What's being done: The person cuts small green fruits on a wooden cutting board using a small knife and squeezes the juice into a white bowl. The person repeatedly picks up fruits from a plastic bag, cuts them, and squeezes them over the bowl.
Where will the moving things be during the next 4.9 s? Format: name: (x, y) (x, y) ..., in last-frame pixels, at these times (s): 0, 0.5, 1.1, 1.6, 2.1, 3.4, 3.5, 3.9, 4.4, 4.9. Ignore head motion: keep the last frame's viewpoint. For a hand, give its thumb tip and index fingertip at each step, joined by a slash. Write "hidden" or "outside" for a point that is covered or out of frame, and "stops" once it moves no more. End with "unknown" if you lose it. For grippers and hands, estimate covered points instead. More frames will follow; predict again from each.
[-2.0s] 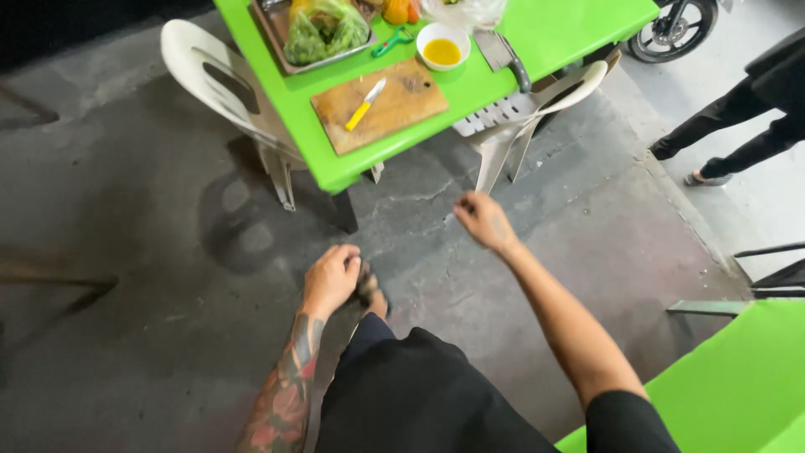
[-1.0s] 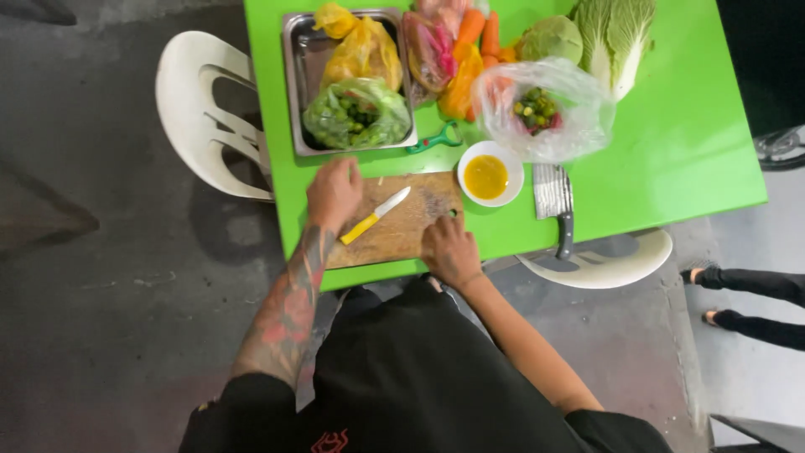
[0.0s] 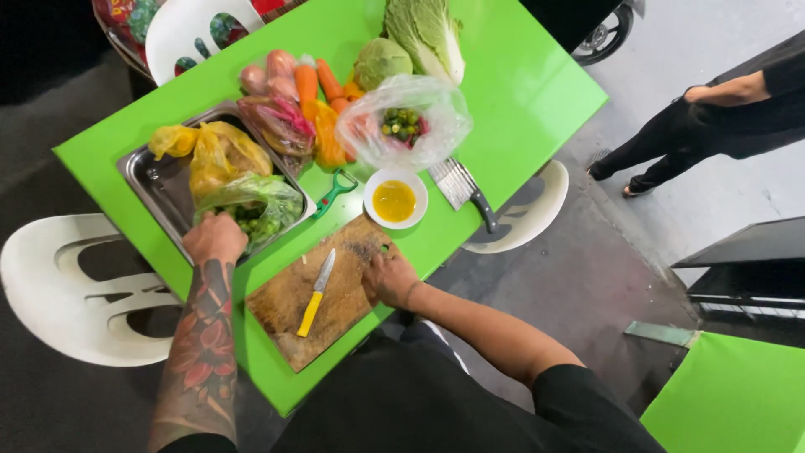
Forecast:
small yellow-handled knife: (317, 293) (317, 293) (318, 297) (318, 300) (300, 240) (333, 201) (332, 204) (337, 194) (318, 276) (305, 287)
small green citrus fruit: hidden hidden (331, 241) (344, 211) (361, 162) (357, 169) (355, 169) (341, 190) (380, 195) (395, 192)
left hand: (237, 229)/(229, 229) (260, 232)/(244, 221) (335, 268)/(310, 259) (310, 326)/(297, 319) (311, 249)/(308, 233) (334, 217)/(321, 221) (333, 220)/(318, 221) (339, 208)/(328, 212) (322, 284)/(309, 288) (399, 200)/(395, 182)
right hand: (369, 281)/(370, 271) (343, 258)/(338, 252) (325, 249)/(319, 239) (348, 221)/(337, 203) (368, 172)/(358, 148) (367, 177)/(361, 161) (366, 178)/(360, 162) (346, 200)/(347, 184) (379, 202)/(376, 186) (398, 191)/(393, 188)

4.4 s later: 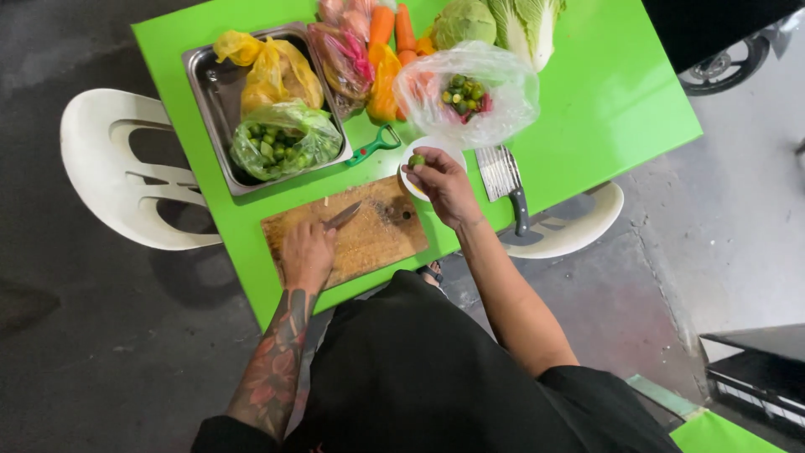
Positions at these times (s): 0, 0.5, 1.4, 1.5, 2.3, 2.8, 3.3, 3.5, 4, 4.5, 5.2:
small green citrus fruit: (416, 161) (432, 162) (429, 170) (430, 171) hidden hidden hidden hidden hidden hidden hidden
left hand: (334, 231)/(321, 231) (434, 172)/(436, 152) (435, 175)/(425, 169) (437, 171)/(427, 171) (428, 172)/(429, 167) (442, 173)/(428, 175) (428, 173)/(426, 171) (425, 180)/(428, 172) (452, 109)/(454, 85) (292, 153)/(289, 148) (311, 157)/(300, 148)
right hand: (413, 167)/(415, 151) (435, 162)/(432, 159) (457, 182)/(464, 183) (455, 182)/(461, 185) (455, 188)/(460, 185) (459, 192)/(465, 189) (458, 191)/(464, 188) (459, 192)/(463, 189) (470, 173)/(477, 168) (394, 163)/(395, 154) (322, 152)/(322, 137)

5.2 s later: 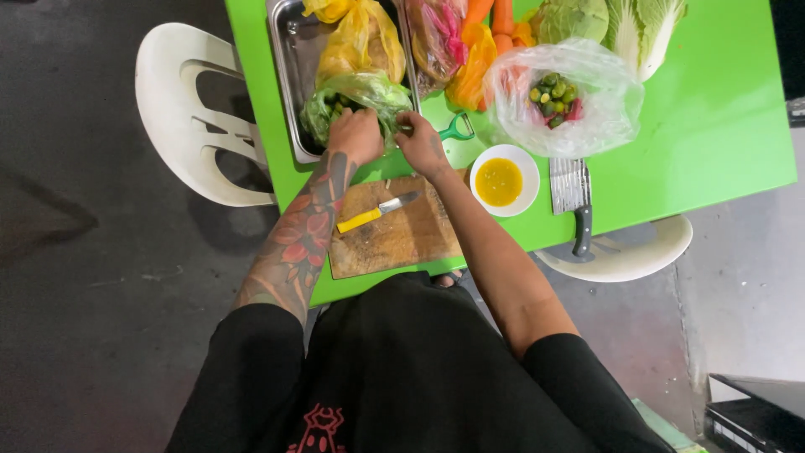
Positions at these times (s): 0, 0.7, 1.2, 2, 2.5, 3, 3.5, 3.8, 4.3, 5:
small yellow-handled knife: (379, 211) (379, 211) (379, 211) (379, 211) (379, 211) (379, 211) (374, 215) (392, 185) (516, 171) (486, 173)
small green citrus fruit: hidden hidden hidden hidden (403, 145) (457, 140) (488, 147) (500, 153) (511, 159) (526, 158)
small green citrus fruit: hidden hidden hidden hidden hidden (443, 147) (488, 167) (503, 173) (511, 188) (524, 193)
small green citrus fruit: hidden hidden hidden hidden hidden (451, 159) (491, 185) (506, 191) (517, 202) (526, 204)
left hand: (383, 136)/(372, 124) (382, 138)/(377, 139) (366, 137)/(372, 126) (370, 130)/(355, 130) (408, 160)/(405, 138) (401, 165)/(406, 145) (369, 239)/(358, 229) (388, 203)/(395, 198) (504, 189)/(494, 173) (477, 189)/(468, 180)
right hand: (396, 134)/(398, 117) (383, 135)/(396, 129) (392, 133)/(395, 134) (400, 144)/(402, 141) (412, 120)/(391, 134) (467, 125)/(448, 131) (496, 147)/(484, 133) (507, 160)/(493, 138) (517, 167)/(511, 154) (529, 166)/(525, 154)

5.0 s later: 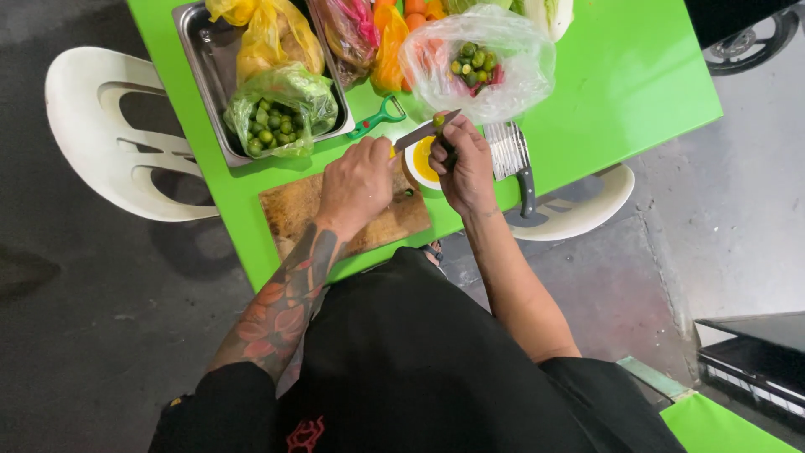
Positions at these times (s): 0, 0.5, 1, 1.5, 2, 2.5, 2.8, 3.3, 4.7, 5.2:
small yellow-handled knife: (405, 142) (346, 194) (341, 205) stops
small green citrus fruit: (440, 121) (452, 138) (438, 177) (431, 160) (432, 156) hidden hidden hidden hidden hidden
small green citrus fruit: (451, 158) (462, 161) (453, 204) hidden hidden hidden hidden hidden hidden (503, 116)
small green citrus fruit: (455, 169) (463, 171) hidden hidden hidden hidden hidden hidden hidden (508, 143)
left hand: (395, 158)/(387, 151) (346, 204)/(335, 199) (435, 186)/(438, 169) (438, 165)/(433, 156) (439, 157)/(429, 153) (434, 154)/(425, 160) (426, 159)/(426, 154) (436, 166)/(433, 159) (445, 131)/(439, 135) (373, 180)/(357, 169)
right hand: (444, 129)/(439, 118) (454, 145)/(458, 133) (440, 178)/(438, 176) (457, 159)/(453, 166) (458, 170)/(459, 165) (453, 168)/(453, 163) (455, 170)/(454, 161) (460, 166)/(457, 156) (465, 154)/(466, 148) (507, 122)/(498, 107)

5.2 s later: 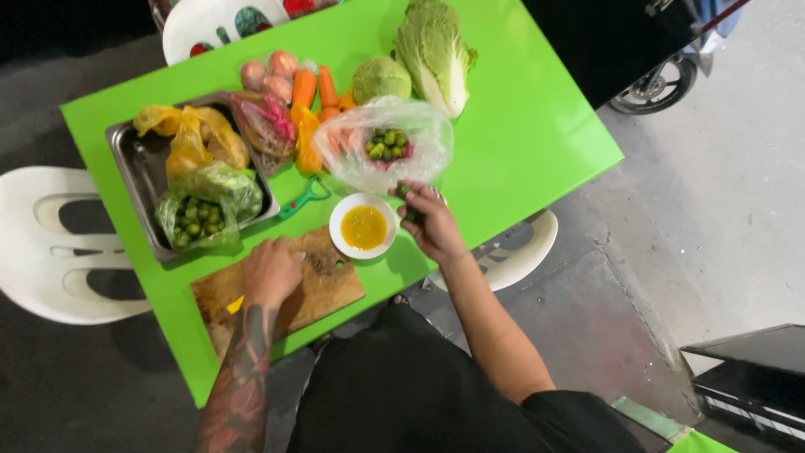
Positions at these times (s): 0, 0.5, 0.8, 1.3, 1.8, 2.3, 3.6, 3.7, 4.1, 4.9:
small yellow-handled knife: (239, 303) (269, 292) (254, 295) (312, 240) (343, 233) (328, 222) (255, 296) stops
small green citrus fruit: (404, 191) (395, 177) (393, 183) (379, 199) (372, 199) (352, 207) (366, 232) (361, 229) hidden hidden
small green citrus fruit: (413, 214) (399, 207) (395, 218) (383, 226) hidden hidden (381, 257) hidden hidden hidden
left hand: (300, 259)/(286, 251) (282, 301)/(262, 282) (255, 310)/(249, 302) (333, 246)/(331, 227) (352, 236)/(350, 218) (332, 231)/(328, 218) (365, 239)/(364, 223) (362, 234)/(361, 223) (365, 234)/(359, 230) (360, 226)/(352, 230)
right hand: (407, 196)/(399, 184) (406, 184)/(391, 159) (404, 189)/(389, 167) (388, 200)/(377, 184) (377, 204)/(368, 191) (361, 214)/(355, 197) (373, 230)/(366, 231) (382, 223)/(379, 225) (384, 229)/(386, 230) (376, 225)/(377, 226)

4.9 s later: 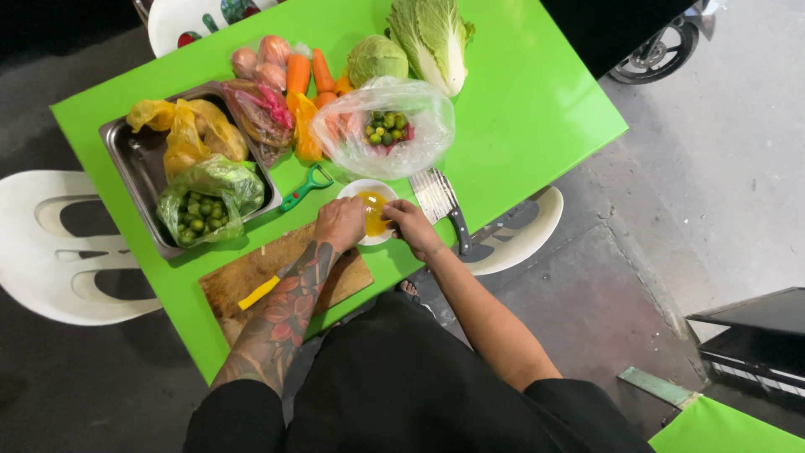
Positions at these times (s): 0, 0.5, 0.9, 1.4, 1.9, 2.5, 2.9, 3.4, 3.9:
small yellow-handled knife: (274, 281) (274, 281) (274, 281) (250, 260) (314, 219) (296, 228) (283, 245) (276, 281) (276, 281)
small green citrus fruit: hidden hidden hidden (362, 189) (345, 191) (343, 189) (342, 196) (357, 238) hidden
left hand: (366, 208)/(357, 213) (368, 176)/(366, 168) (293, 277)/(280, 267) (277, 262)/(270, 258) (335, 226)/(328, 211) (301, 241)/(299, 232) (284, 258)/(287, 250) (358, 241)/(353, 224) (368, 217)/(363, 215)
right hand: (381, 207)/(383, 208) (393, 214)/(389, 206) (414, 190)/(413, 178) (372, 195)/(362, 181) (350, 200)/(348, 183) (351, 196)/(349, 185) (344, 202)/(342, 187) (355, 230)/(353, 229) (409, 174)/(421, 182)

